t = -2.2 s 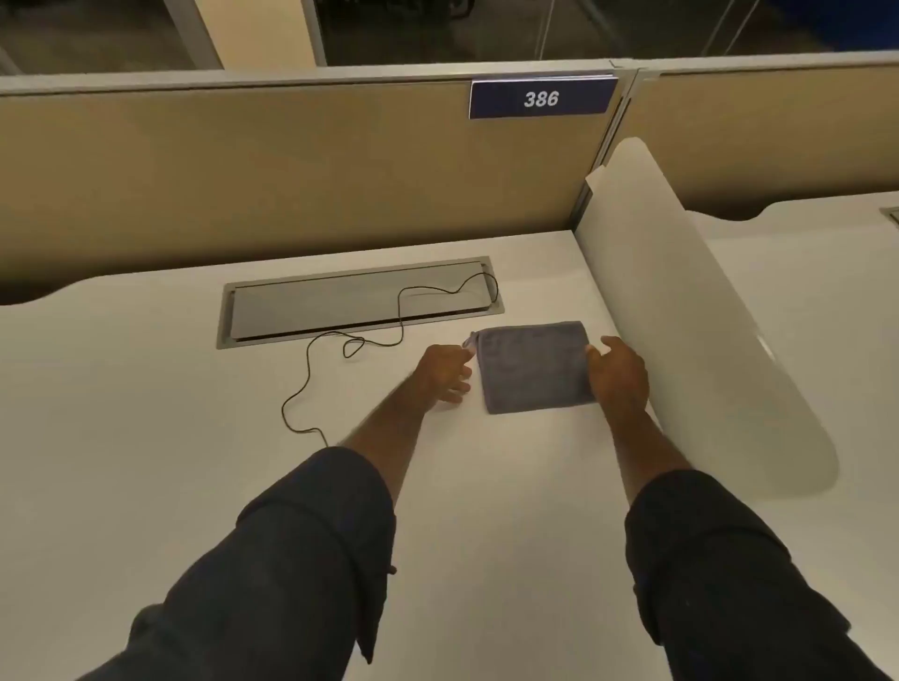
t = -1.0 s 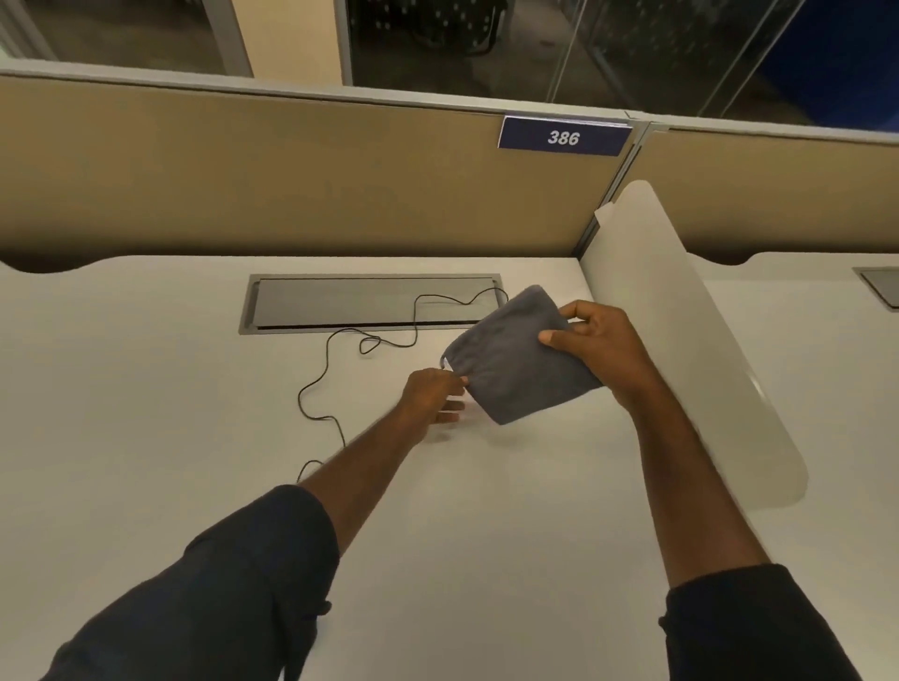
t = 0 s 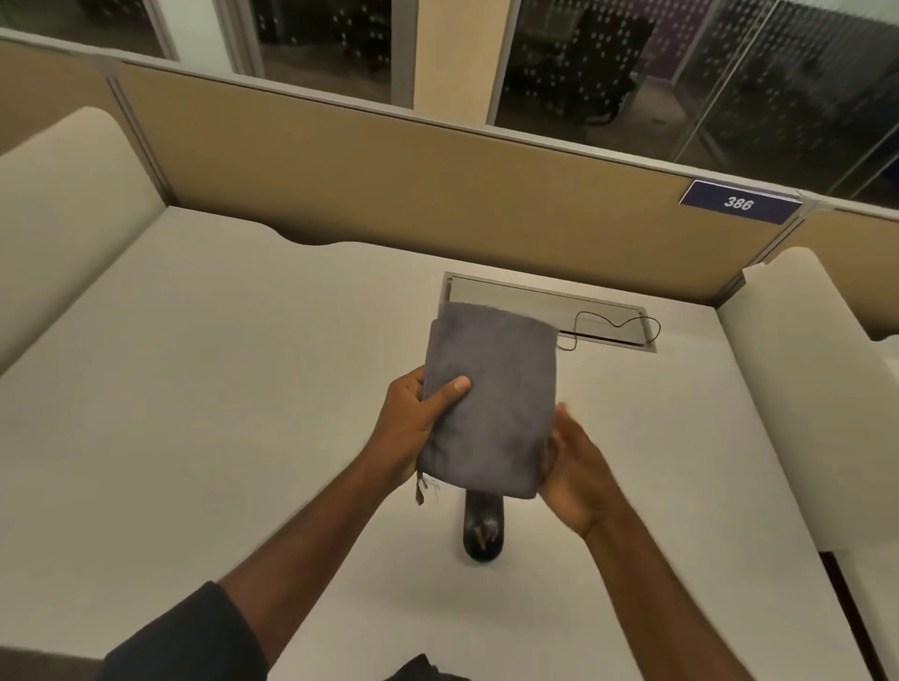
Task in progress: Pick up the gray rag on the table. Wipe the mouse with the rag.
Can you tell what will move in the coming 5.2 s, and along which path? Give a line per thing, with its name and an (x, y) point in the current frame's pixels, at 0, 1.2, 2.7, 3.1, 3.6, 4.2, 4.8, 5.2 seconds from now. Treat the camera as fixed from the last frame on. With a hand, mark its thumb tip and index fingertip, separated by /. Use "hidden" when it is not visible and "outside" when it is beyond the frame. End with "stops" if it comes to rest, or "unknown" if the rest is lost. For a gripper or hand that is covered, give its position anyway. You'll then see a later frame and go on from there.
gray rag: (492, 400) (447, 469) (583, 547) (557, 510) (516, 511) (519, 506) (516, 514) (518, 515)
left hand: (465, 375)/(461, 370) (431, 423)/(428, 367) (498, 513)/(496, 493) (478, 578)/(469, 474) (485, 575)/(470, 472) (490, 570)/(477, 473) (491, 565)/(479, 470) (493, 560)/(477, 475)
right hand: (547, 400)/(502, 397) (541, 433)/(511, 404) (603, 514)/(601, 492) (557, 525)/(568, 480) (519, 524)/(524, 477) (517, 510)/(528, 475) (505, 518)/(519, 477) (499, 525)/(513, 479)

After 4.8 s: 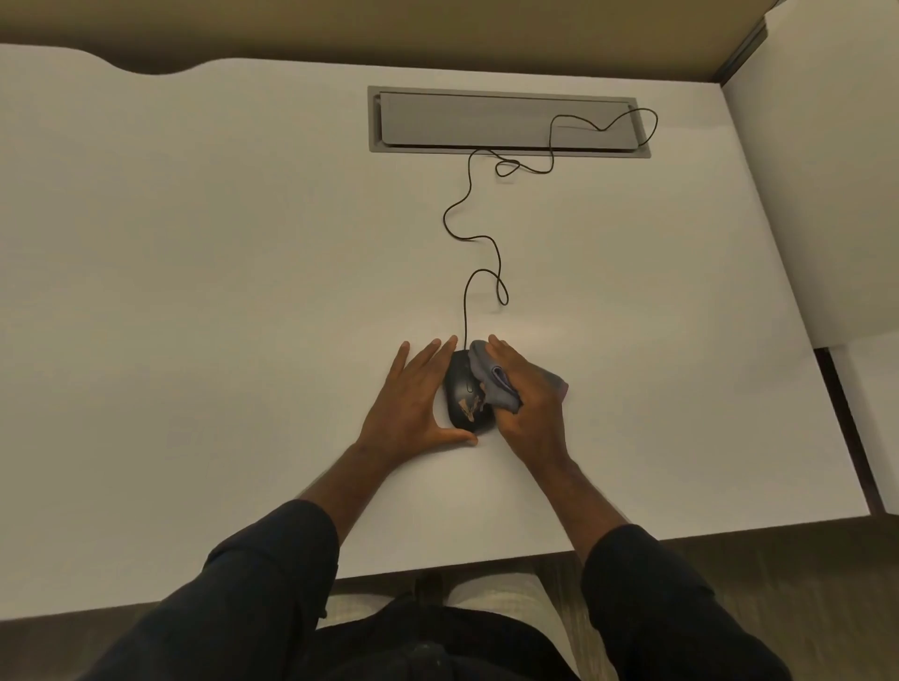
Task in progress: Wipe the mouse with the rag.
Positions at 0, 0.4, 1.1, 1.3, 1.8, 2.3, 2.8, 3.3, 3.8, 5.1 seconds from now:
gray rag: (503, 379) (505, 380) (496, 377) (498, 382) (511, 405) (496, 370) (506, 400) (496, 369) (502, 405) (541, 450)
right hand: (491, 386)/(502, 339) (485, 395)/(495, 343) (472, 393)/(467, 341) (473, 401)/(462, 354) (491, 426)/(490, 377) (479, 365)/(479, 331) (486, 418)/(481, 369) (485, 369)/(486, 336) (492, 419)/(492, 373) (540, 429)/(530, 409)

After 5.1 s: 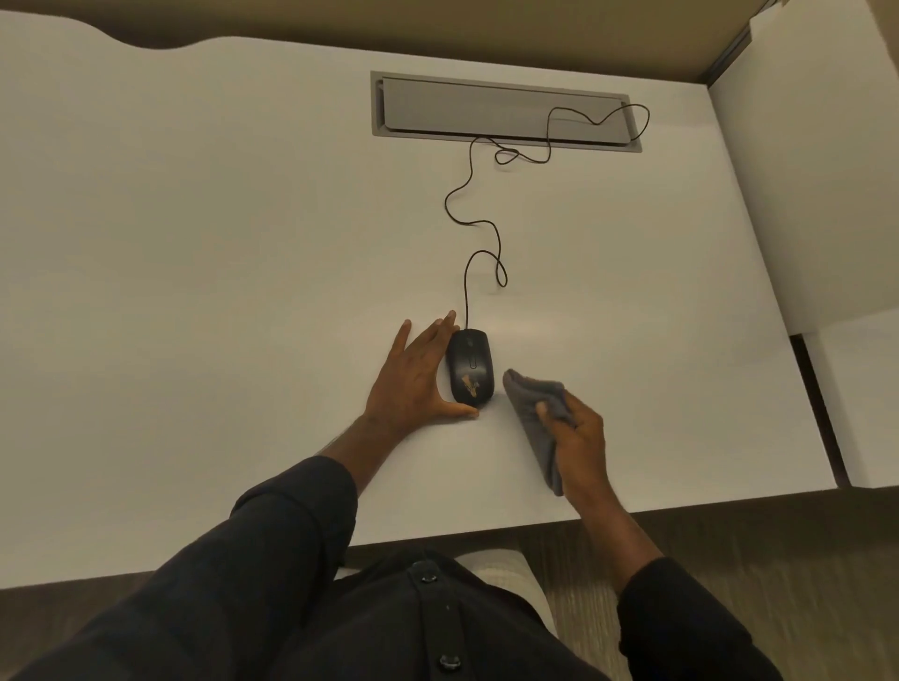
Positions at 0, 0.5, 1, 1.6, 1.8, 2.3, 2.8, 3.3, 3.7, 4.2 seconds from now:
gray rag: (541, 421) (534, 360) (500, 376) (500, 360) (501, 375) (497, 364) (499, 362) (500, 360) (505, 381) (501, 376)
right hand: (540, 402)/(531, 383) (528, 336)/(517, 317) (488, 390)/(491, 344) (467, 368)/(470, 327) (461, 396)/(472, 349) (452, 378)/(459, 333) (449, 358)/(458, 321) (485, 367)/(490, 334) (489, 394)/(495, 352) (486, 392)/(490, 348)

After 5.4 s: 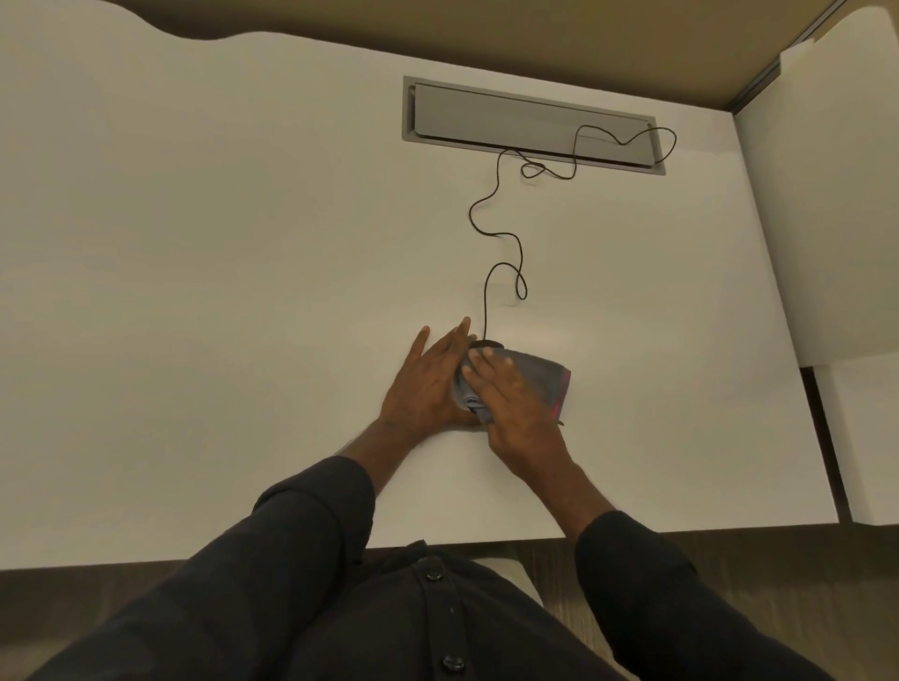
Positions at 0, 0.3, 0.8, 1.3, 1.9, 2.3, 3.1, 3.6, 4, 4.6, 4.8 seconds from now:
gray rag: (515, 385) (517, 398) (533, 418) (545, 421) (534, 365) (528, 366) (531, 403) (534, 411) (545, 425) (537, 429) (543, 434)
right hand: (485, 407)/(472, 365) (487, 426)/(478, 383) (502, 450)/(489, 411) (520, 443)/(511, 399) (517, 370)/(511, 332) (503, 381)/(494, 340) (510, 431)/(486, 395) (523, 445)/(485, 418) (531, 463)/(501, 431) (512, 459)/(495, 419) (519, 464)/(499, 428)

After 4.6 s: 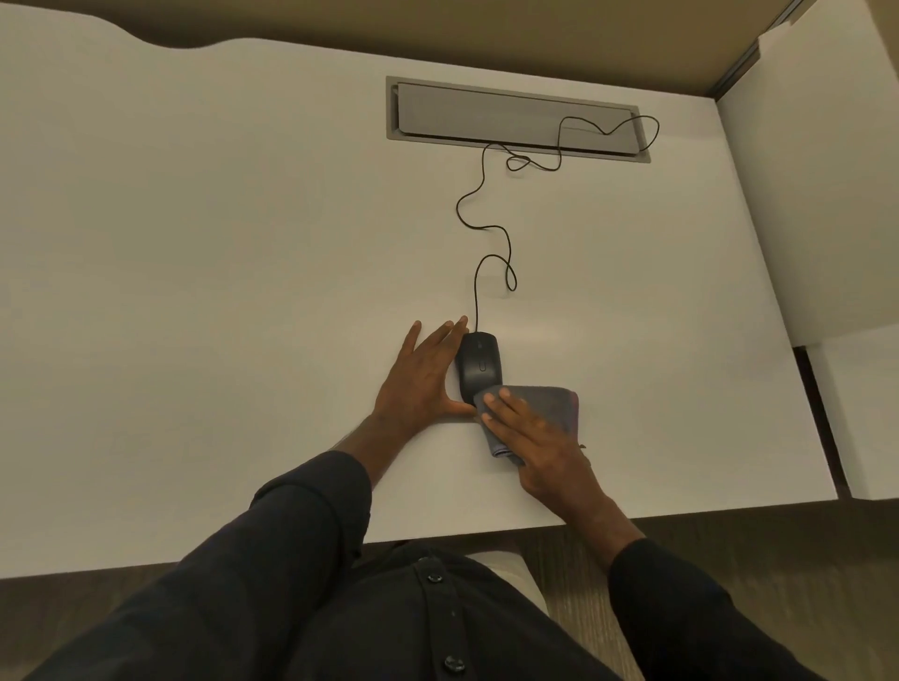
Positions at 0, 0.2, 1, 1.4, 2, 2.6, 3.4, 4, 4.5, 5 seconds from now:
gray rag: (531, 417) (538, 422) (527, 399) (534, 360) (524, 380) (527, 366) (521, 358) (524, 400) (519, 356) (511, 374)
right hand: (507, 448)/(489, 409) (515, 453)/(494, 417) (507, 410)/(514, 368) (511, 363)/(503, 329) (498, 395)/(494, 354) (500, 377)/(497, 334) (497, 359)/(490, 322) (491, 415)/(494, 371) (491, 350)/(487, 320) (470, 410)/(466, 363)

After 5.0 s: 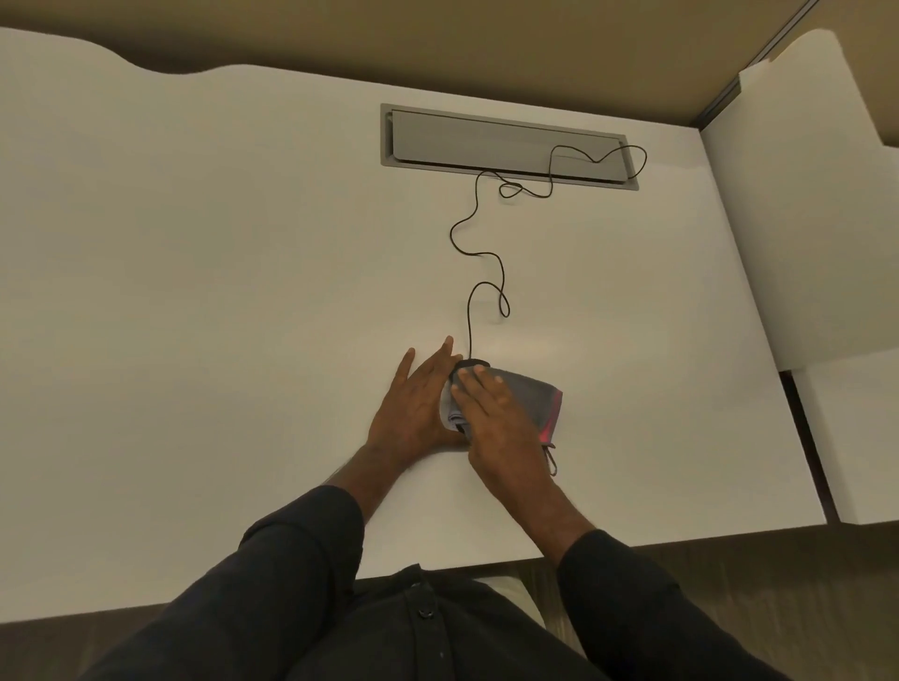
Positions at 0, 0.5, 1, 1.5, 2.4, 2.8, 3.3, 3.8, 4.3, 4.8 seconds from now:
gray rag: (506, 403) (505, 382) (505, 383) (498, 375) (510, 387) (514, 405) (509, 423) (521, 386) (518, 416) (516, 406)
right hand: (465, 439)/(461, 392) (456, 392)/(468, 354) (468, 401)/(469, 354) (487, 380)/(489, 350) (497, 405)/(492, 362) (491, 418)/(493, 379) (481, 448)/(492, 404) (481, 384)/(478, 350) (483, 439)/(492, 390) (484, 411)/(494, 374)

